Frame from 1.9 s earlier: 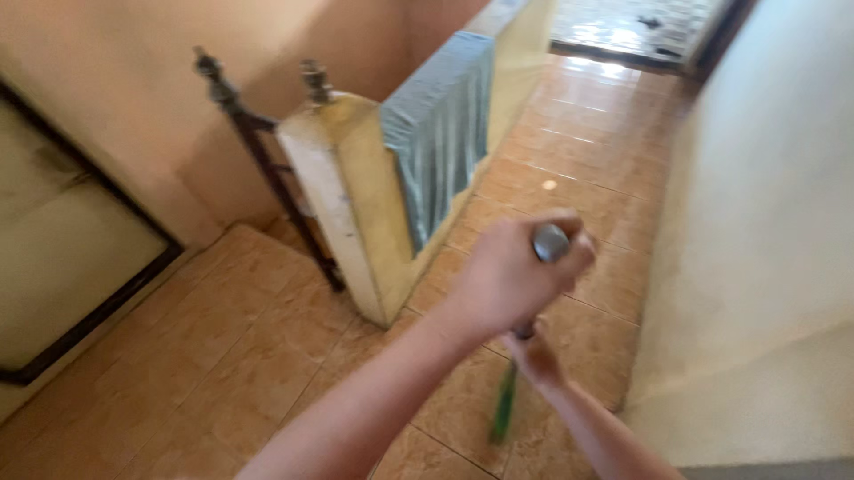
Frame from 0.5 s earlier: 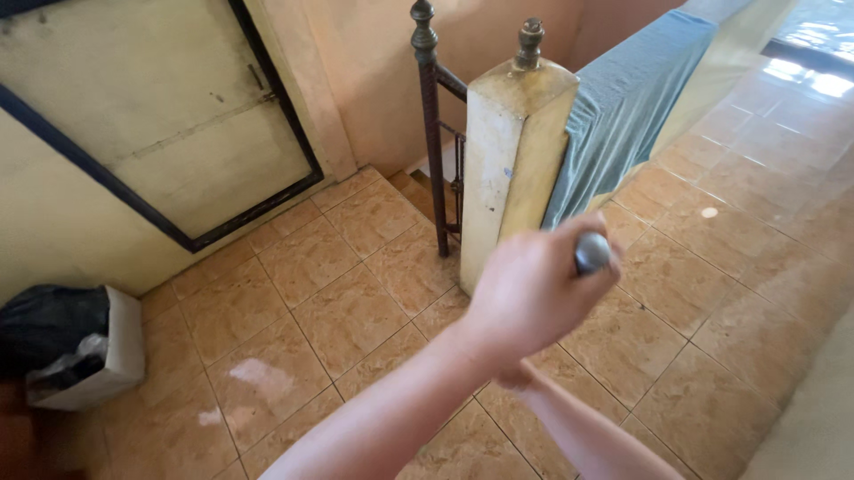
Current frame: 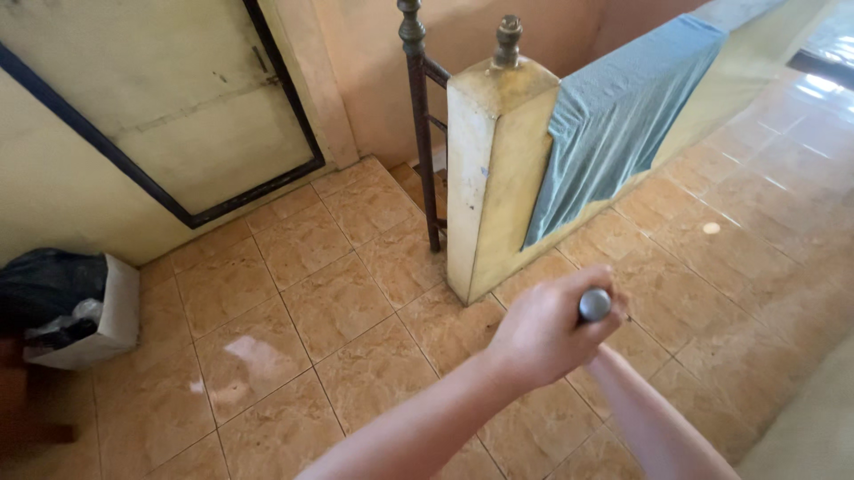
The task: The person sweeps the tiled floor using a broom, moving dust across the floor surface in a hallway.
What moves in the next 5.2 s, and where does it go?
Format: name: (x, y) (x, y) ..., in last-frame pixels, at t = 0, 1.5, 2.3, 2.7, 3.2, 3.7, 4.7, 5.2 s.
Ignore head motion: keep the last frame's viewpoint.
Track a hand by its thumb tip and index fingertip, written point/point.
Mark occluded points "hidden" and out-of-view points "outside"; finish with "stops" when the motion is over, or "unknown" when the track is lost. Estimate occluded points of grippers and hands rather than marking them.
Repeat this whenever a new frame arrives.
broom with grey handle and green bristles: (576, 336) (662, 384) (716, 475) (717, 409) (682, 405) (733, 374) (667, 355) (561, 302)
left hand: (624, 307)/(602, 309) (740, 392)/(722, 386) (836, 440)/(809, 422) (808, 387)/(789, 385) outside/(805, 348) (837, 339)/(809, 341) (794, 322)/(765, 306) (625, 204)/(611, 224)
right hand: (625, 304)/(600, 315) (612, 343)/(605, 332) (685, 407)/(668, 394) (642, 379)/(634, 353) (594, 388)/(573, 360) (659, 340)/(646, 318) (688, 304)/(677, 315) (523, 279)/(531, 287)

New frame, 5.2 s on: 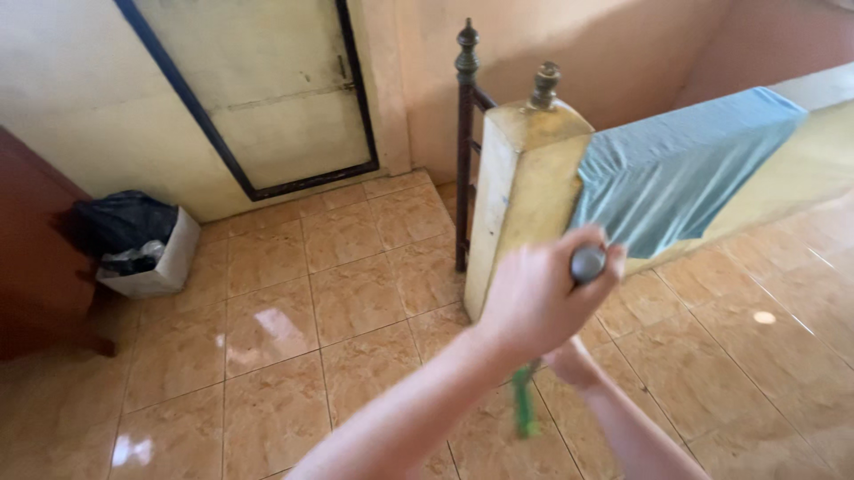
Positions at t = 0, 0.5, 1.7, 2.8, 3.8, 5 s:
broom with grey handle and green bristles: (547, 347) (470, 319) (527, 268) (558, 251) (607, 229) (636, 233)
left hand: (614, 260)/(599, 278) (539, 261)/(525, 261) (602, 192)/(584, 201) (649, 154)/(633, 169) (710, 121)/(692, 140) (759, 113)/(736, 133)
right hand: (524, 316)/(530, 327) (455, 286)/(452, 300) (479, 287)/(466, 271) (504, 272)/(498, 255) (565, 249)/(558, 234) (591, 262)/(584, 251)

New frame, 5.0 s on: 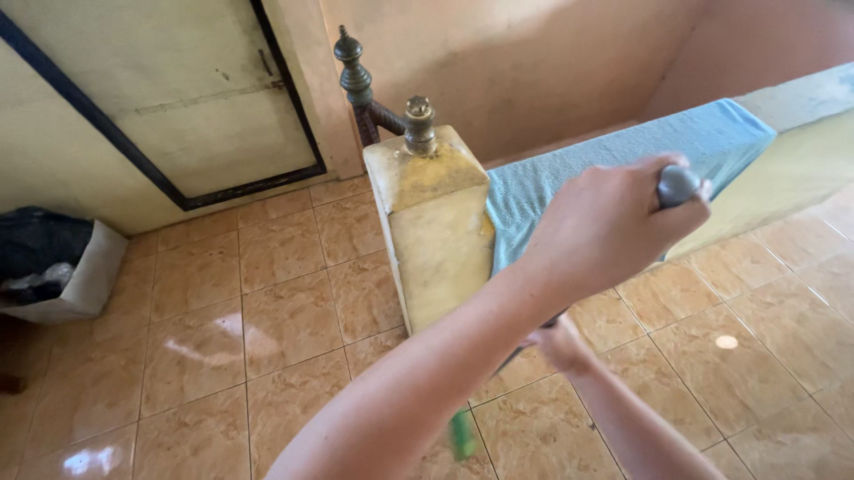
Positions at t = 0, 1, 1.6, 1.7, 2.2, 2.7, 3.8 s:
broom with grey handle and green bristles: (555, 317) (652, 318) (609, 340) (617, 348) (661, 374) outside outside
left hand: (692, 204)/(662, 226) (774, 248)/(764, 228) (674, 281)/(661, 276) (657, 303)/(647, 292) (821, 293)/(784, 317) outside outside
right hand: (520, 326)/(513, 309) (611, 303)/(606, 278) (602, 334)/(601, 317) (634, 331)/(634, 318) (645, 381)/(644, 373) outside outside

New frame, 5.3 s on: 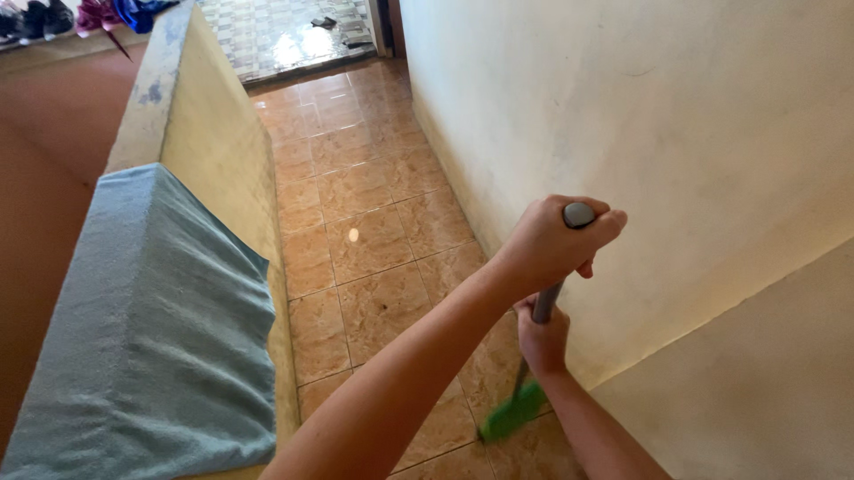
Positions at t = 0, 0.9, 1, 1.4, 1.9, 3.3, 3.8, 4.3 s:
broom with grey handle and green bristles: (542, 312) (519, 285) (513, 274) (491, 249) (450, 269) (368, 227) (334, 221) (356, 208)
left hand: (619, 219)/(602, 249) (577, 192)/(571, 214) (566, 201)/(556, 224) (527, 208)/(506, 225) (468, 166)/(466, 189) (365, 169)/(353, 189) (311, 102)/(304, 134) (351, 141)/(347, 164)
right hand: (522, 306)/(522, 308) (508, 282)/(509, 283) (497, 268)/(497, 263) (462, 243)/(458, 240) (454, 283)/(448, 284) (354, 238)/(356, 236) (356, 247)/(350, 247) (352, 224)/(350, 222)

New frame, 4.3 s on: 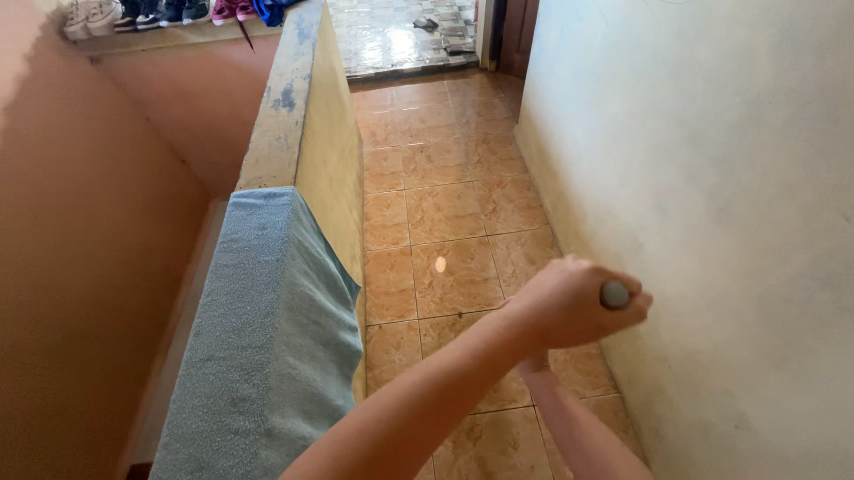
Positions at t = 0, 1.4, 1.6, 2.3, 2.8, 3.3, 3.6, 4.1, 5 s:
broom with grey handle and green bristles: (558, 327) (640, 326) (660, 349) (685, 294) (679, 291) (654, 227) (669, 253) (651, 256) (600, 292)
left hand: (649, 301)/(623, 321) (756, 299)/(693, 314) (769, 263)/(731, 294) (774, 255)/(735, 272) (767, 173)/(744, 202) (748, 202)/(725, 215) (761, 171)/(729, 192) (765, 177)/(732, 203) (661, 203)/(649, 225)
right hand: (511, 312)/(507, 308) (581, 314)/(575, 315) (633, 350)/(624, 349) (649, 267)/(630, 255) (646, 306)/(639, 307) (617, 224)/(613, 227) (634, 268)/(627, 270) (607, 267)/(605, 272) (576, 301)/(573, 302)

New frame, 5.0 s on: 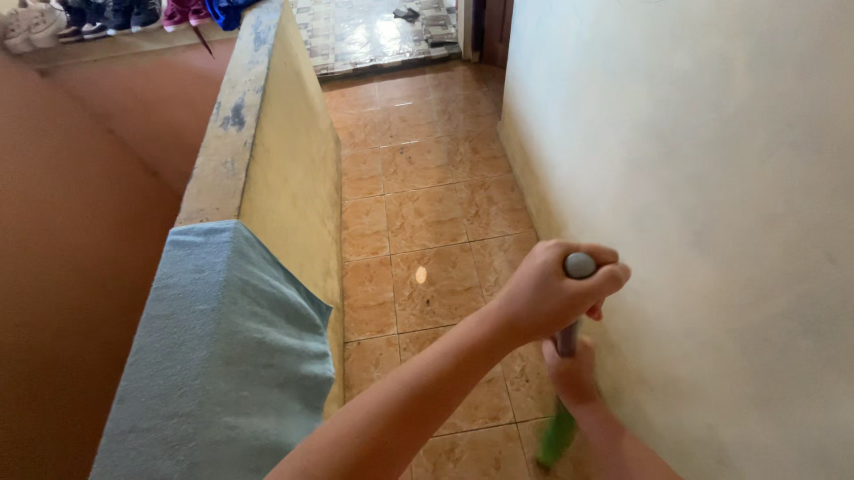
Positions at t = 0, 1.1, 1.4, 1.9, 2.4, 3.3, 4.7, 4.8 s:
broom with grey handle and green bristles: (566, 347) (493, 393) (471, 346) (485, 374) (489, 314) (442, 455) (343, 360) (346, 374)
left hand: (623, 273)/(610, 296) (544, 356)/(545, 364) (530, 388)/(502, 398) (546, 255)/(528, 300) (601, 313)/(579, 329) (453, 417)/(435, 424) (321, 386)/(318, 398) (295, 389)/(300, 405)
right hand: (548, 338)/(545, 339) (494, 373)/(487, 373) (471, 326)/(464, 327) (479, 358)/(472, 361) (454, 305)/(456, 305) (396, 436)/(367, 423) (360, 363)/(346, 359) (350, 379)/(331, 376)

